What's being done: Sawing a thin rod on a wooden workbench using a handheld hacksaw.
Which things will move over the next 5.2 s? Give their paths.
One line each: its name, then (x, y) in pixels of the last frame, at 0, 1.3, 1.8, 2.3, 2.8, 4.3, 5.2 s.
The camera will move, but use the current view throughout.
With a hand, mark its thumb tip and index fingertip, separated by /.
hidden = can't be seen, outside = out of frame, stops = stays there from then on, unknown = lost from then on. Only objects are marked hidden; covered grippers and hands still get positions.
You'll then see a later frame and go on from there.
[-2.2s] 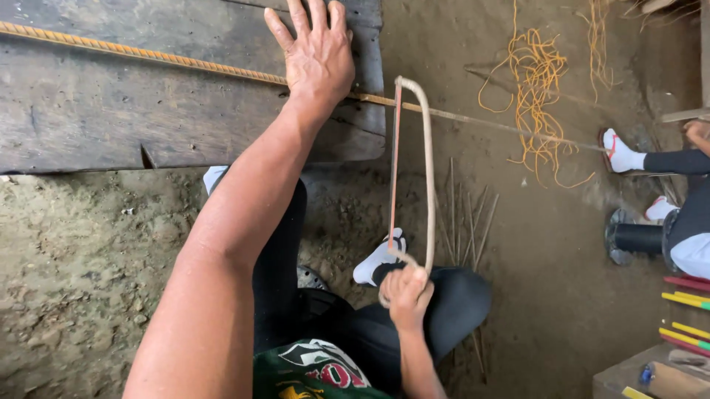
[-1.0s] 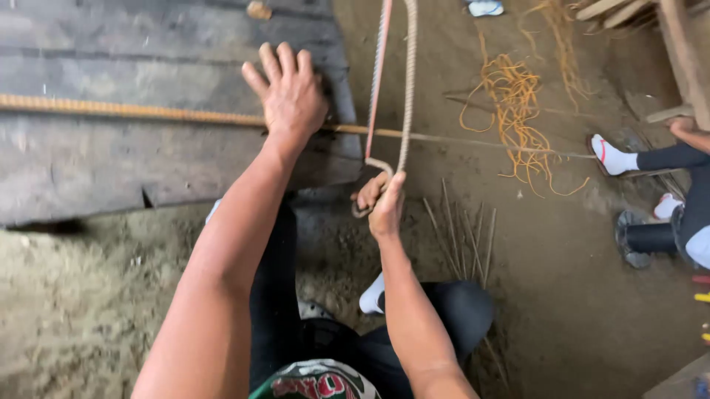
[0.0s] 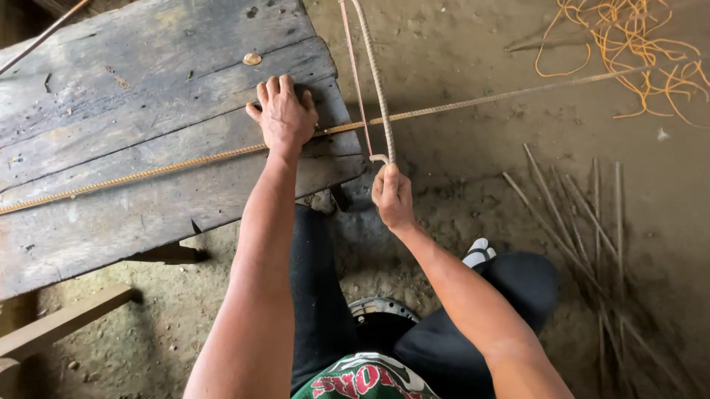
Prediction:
hacksaw with bent rebar frame: (367, 86) (409, 196) (371, 103) (365, 93) (380, 117) (353, 83) (366, 78)
right hand: (393, 167)/(380, 196) (433, 290)/(438, 308) (407, 181)/(392, 188) (394, 162)/(389, 189) (419, 199)/(407, 226) (389, 151)/(383, 183) (380, 155)/(372, 185)

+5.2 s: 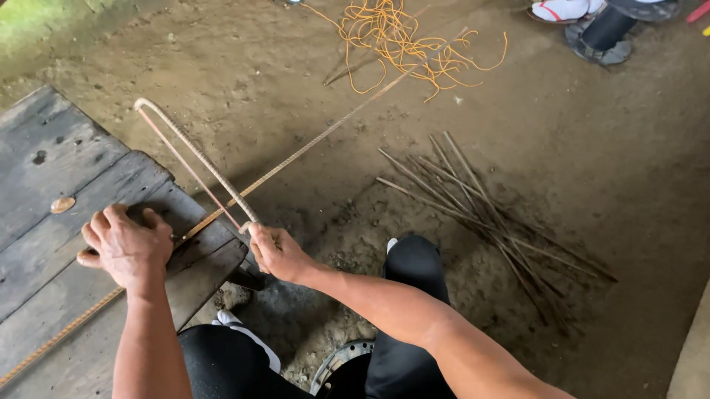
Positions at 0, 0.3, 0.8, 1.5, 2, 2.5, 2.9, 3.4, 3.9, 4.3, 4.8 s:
hacksaw with bent rebar frame: (200, 172) (198, 170) (199, 171) (195, 178) (186, 182) (201, 206) (268, 222) (252, 248) (172, 203) (198, 210) (271, 256)
left hand: (148, 214)/(128, 216) (147, 213)/(127, 213) (148, 215)/(129, 216) (147, 216)/(126, 218) (149, 219)/(121, 218) (140, 220)/(115, 218) (145, 224)/(113, 219) (144, 224)/(115, 217) (143, 227)/(111, 221) stops
right hand: (252, 231)/(261, 261) (249, 242)/(245, 251) (250, 243)/(259, 264) (247, 234)/(244, 250) (251, 233)/(265, 273) (273, 248)/(280, 277) (341, 269)/(325, 283) (327, 292)/(337, 322) (247, 221)/(264, 255) (278, 245)/(288, 279) (332, 303)/(349, 328)

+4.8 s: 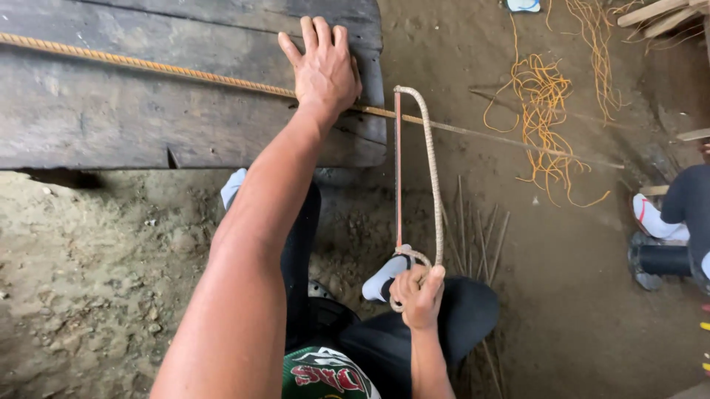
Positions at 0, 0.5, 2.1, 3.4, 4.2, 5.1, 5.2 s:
hacksaw with bent rebar frame: (418, 186) (421, 132) (425, 88) (422, 118) (431, 98) (412, 175) (416, 89)
left hand: (347, 62)/(334, 35) (351, 61)/(339, 35) (361, 65)/(351, 47) (365, 62)/(356, 37) (361, 59)/(348, 41) stops
right hand: (436, 262)/(418, 286) (438, 219)/(415, 244) (433, 166)/(411, 176) (426, 190)/(412, 212) (439, 181)/(425, 210) (436, 270)/(430, 256) (425, 188)/(415, 193)

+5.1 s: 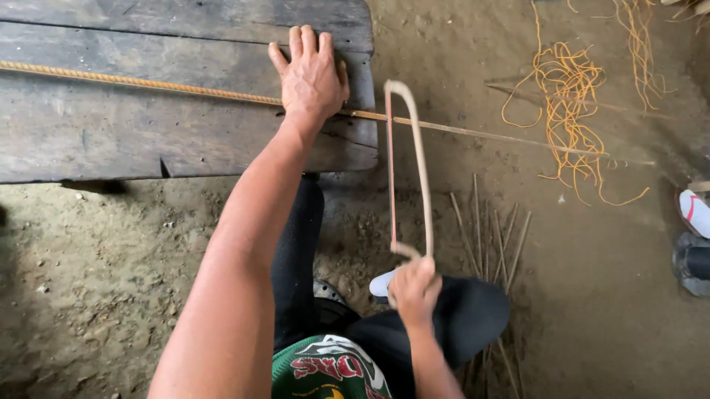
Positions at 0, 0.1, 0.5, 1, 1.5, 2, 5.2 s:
hacksaw with bent rebar frame: (408, 177) (406, 90) (410, 179) (412, 141) (414, 84) (414, 127) (405, 194)
right hand: (434, 274)/(428, 260) (419, 191)/(410, 196) (416, 278)/(415, 284) (421, 222)/(404, 233) (428, 183)/(408, 193) (431, 229)/(415, 236) (421, 281)/(418, 275)

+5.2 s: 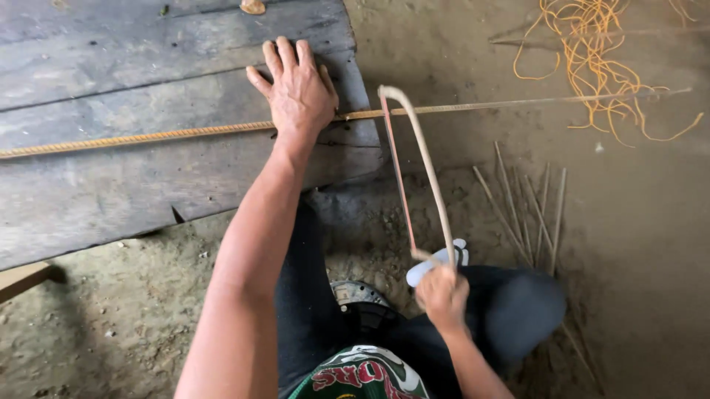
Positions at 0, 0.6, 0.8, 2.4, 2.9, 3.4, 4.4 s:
hacksaw with bent rebar frame: (418, 183) (415, 184) (398, 83) (398, 79) (395, 64) (400, 116) (408, 157)
right hand: (452, 269)/(448, 263) (433, 269)/(434, 277) (411, 165)/(410, 186) (422, 158)/(422, 188) (413, 137)/(392, 151) (426, 210)/(422, 210) (434, 256)/(429, 256)

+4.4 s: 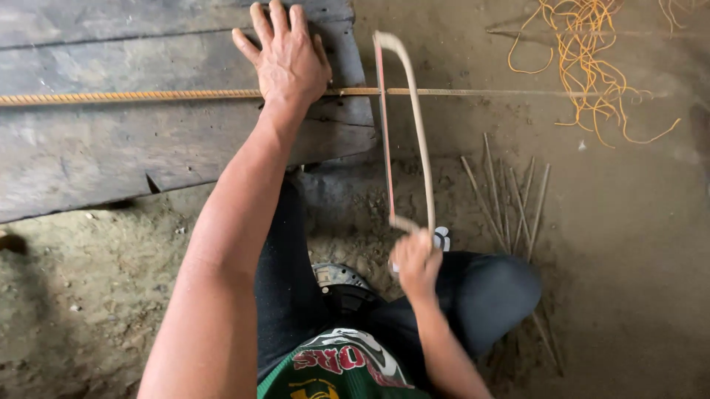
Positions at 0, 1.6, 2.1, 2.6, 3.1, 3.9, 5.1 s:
hacksaw with bent rebar frame: (404, 139) (413, 180) (426, 177) (389, 42) (422, 130) (386, 41) (412, 111)
right hand: (424, 239)/(419, 239) (424, 268)/(425, 283) (462, 261)/(450, 289) (439, 103)/(423, 141) (469, 212)/(454, 234) (428, 113)/(420, 150) (433, 200)/(416, 191)

